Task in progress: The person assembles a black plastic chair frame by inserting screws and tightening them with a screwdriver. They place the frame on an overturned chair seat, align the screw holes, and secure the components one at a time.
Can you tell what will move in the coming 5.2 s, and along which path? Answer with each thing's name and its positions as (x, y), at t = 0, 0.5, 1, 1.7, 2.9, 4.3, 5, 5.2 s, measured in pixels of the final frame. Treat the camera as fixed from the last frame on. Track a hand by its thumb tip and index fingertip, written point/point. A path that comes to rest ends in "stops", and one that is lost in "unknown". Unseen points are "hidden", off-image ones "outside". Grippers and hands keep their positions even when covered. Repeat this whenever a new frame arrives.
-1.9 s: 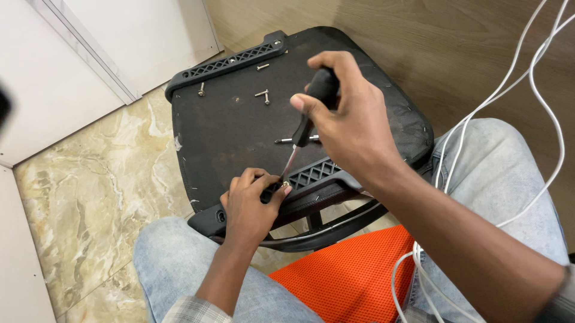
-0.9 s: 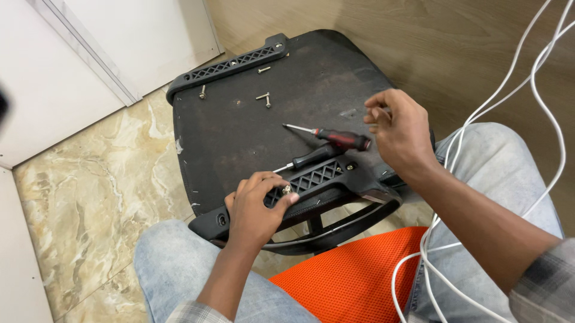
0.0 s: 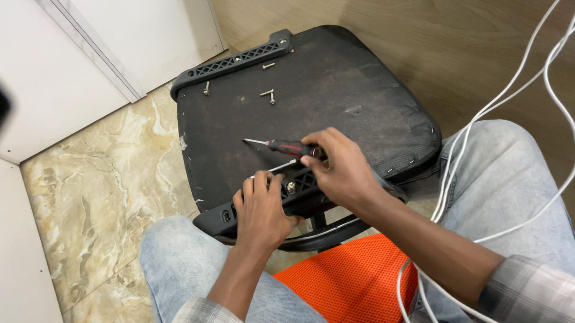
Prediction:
red and black screwdriver: (286, 148) (331, 137) (327, 145) (330, 146) (306, 154) (286, 164) (285, 157) (288, 155)
left hand: (305, 222)/(280, 177) (304, 209)/(289, 174) (295, 191)/(289, 181) (297, 188)/(291, 184) (297, 193)/(291, 185) (300, 189)/(292, 189) (295, 188)/(287, 176) (292, 188)/(295, 180)
right hand: (305, 161)/(307, 146) (332, 128)/(331, 105) (329, 132)/(325, 110) (324, 134)/(313, 111) (290, 153)/(293, 114) (277, 160)/(267, 109) (284, 163)/(261, 110) (284, 155)/(255, 113)

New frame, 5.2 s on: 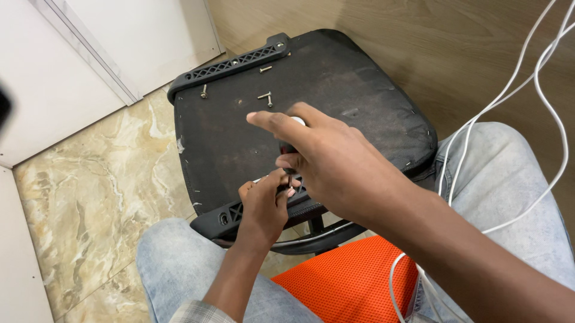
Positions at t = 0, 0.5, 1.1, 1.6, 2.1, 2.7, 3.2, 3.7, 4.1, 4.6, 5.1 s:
red and black screwdriver: (287, 150) (290, 154) (284, 168) (292, 159) (293, 157) (287, 165) (289, 160) (286, 161) (283, 166) (282, 163) (289, 158)
left hand: (290, 191)/(292, 183) (294, 194)/(292, 188) (296, 196)/(292, 185) (302, 201)/(294, 184) (303, 197)/(291, 184) (290, 192)/(288, 184) (298, 199)/(291, 181) (296, 197)/(290, 181) (290, 189)/(296, 181) stops
right hand: (282, 157)/(253, 116) (281, 171)/(255, 121) (272, 176)/(244, 138) (297, 164)/(253, 119) (290, 174)/(269, 134) (288, 175)/(253, 137) (288, 173)/(266, 126) (284, 173)/(249, 116) (292, 175)/(243, 122) (290, 177)/(239, 137) (287, 173)/(273, 102)

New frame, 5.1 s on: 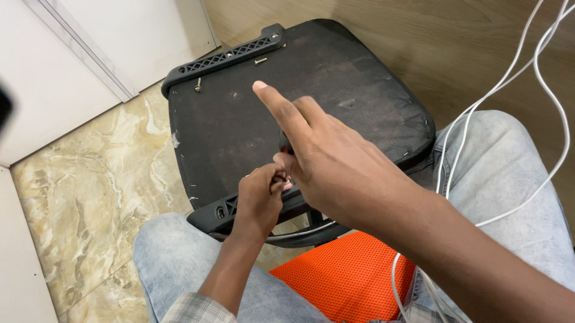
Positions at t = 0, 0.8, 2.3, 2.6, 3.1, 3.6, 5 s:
red and black screwdriver: (285, 146) (276, 153) (279, 153) (279, 153) (294, 149) (288, 156) (296, 147)
silver screw: hidden hidden hidden hidden (277, 191) (274, 187) (292, 180)
left hand: (286, 180)/(283, 179) (290, 182)/(286, 174) (288, 187)/(280, 180) (287, 186)/(289, 173) (305, 217)/(283, 181) (298, 210)/(283, 180) (296, 184)/(291, 182)
right hand: (283, 162)/(267, 89) (280, 160)/(249, 91) (279, 167)/(251, 109) (279, 171)/(241, 130) (292, 157)/(264, 107) (297, 165)/(254, 112) (296, 156)/(278, 79)

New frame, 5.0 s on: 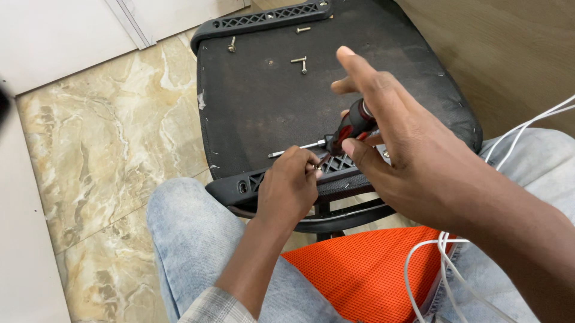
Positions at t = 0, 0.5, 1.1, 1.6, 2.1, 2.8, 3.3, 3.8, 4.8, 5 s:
red and black screwdriver: (347, 133) (343, 133) (340, 139) (334, 147) (337, 153) (350, 146) (365, 167) (360, 172) (360, 167) (358, 166)
left hand: (321, 171)/(316, 168) (317, 169)/(317, 168) (317, 166)/(318, 166) (320, 167)/(316, 170) (323, 163)/(319, 164) (326, 149)/(348, 149) (338, 149)/(365, 151) (341, 154)/(362, 154) (334, 162)/(356, 154) (335, 151)/(359, 147)
right hand: (344, 143)/(343, 49) (339, 153)/(322, 89) (338, 146)/(326, 67) (330, 162)/(310, 113) (338, 166)/(310, 125) (349, 157)/(358, 112) (359, 179)/(381, 170) (395, 203)/(371, 181) (351, 169)/(395, 174) (351, 183)/(379, 162)

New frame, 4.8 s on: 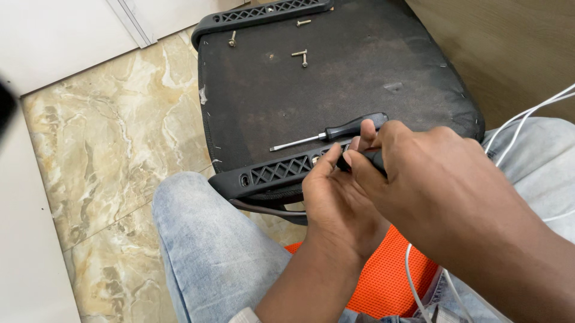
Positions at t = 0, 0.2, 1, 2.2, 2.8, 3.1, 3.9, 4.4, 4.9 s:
left hand: (337, 154)/(359, 145) (337, 144)/(362, 138) (339, 152)/(368, 141) (337, 153)/(366, 137) (338, 157)/(370, 140) (330, 166)/(361, 156) (335, 148)/(357, 147) (338, 147)/(355, 147) (344, 151)/(362, 147)
right hand: (354, 160)/(399, 165) (355, 174)/(383, 152) (380, 186)/(369, 165) (365, 163)/(389, 168) (363, 143)/(384, 152) (355, 183)/(356, 158) (388, 189)/(367, 149) (363, 153)/(398, 160) (374, 162)/(400, 159)

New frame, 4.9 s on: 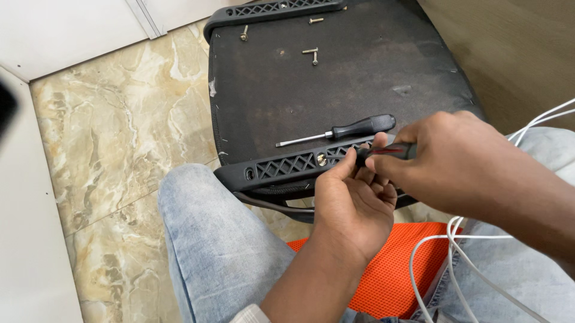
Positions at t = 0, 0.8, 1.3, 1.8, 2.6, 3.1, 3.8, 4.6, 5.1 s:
red and black screwdriver: (376, 154) (371, 159) (364, 157) (355, 167) (373, 168) (370, 173) (369, 174) (371, 183) (373, 181)
left hand: (350, 155)/(368, 151) (347, 155)/(368, 156) (343, 148)/(365, 151) (335, 151)/(356, 152) (352, 156)/(375, 156) (348, 159)/(370, 151) (341, 157)/(365, 149) (344, 170)/(375, 157) (343, 171)/(375, 158)
right hand: (380, 167)/(406, 165) (370, 169)/(386, 157) (377, 182)/(376, 156) (378, 184)/(368, 159) (387, 189)/(381, 165) (380, 193)/(380, 165) (371, 193)/(378, 167) (374, 206)/(382, 172) (370, 203)/(381, 166)

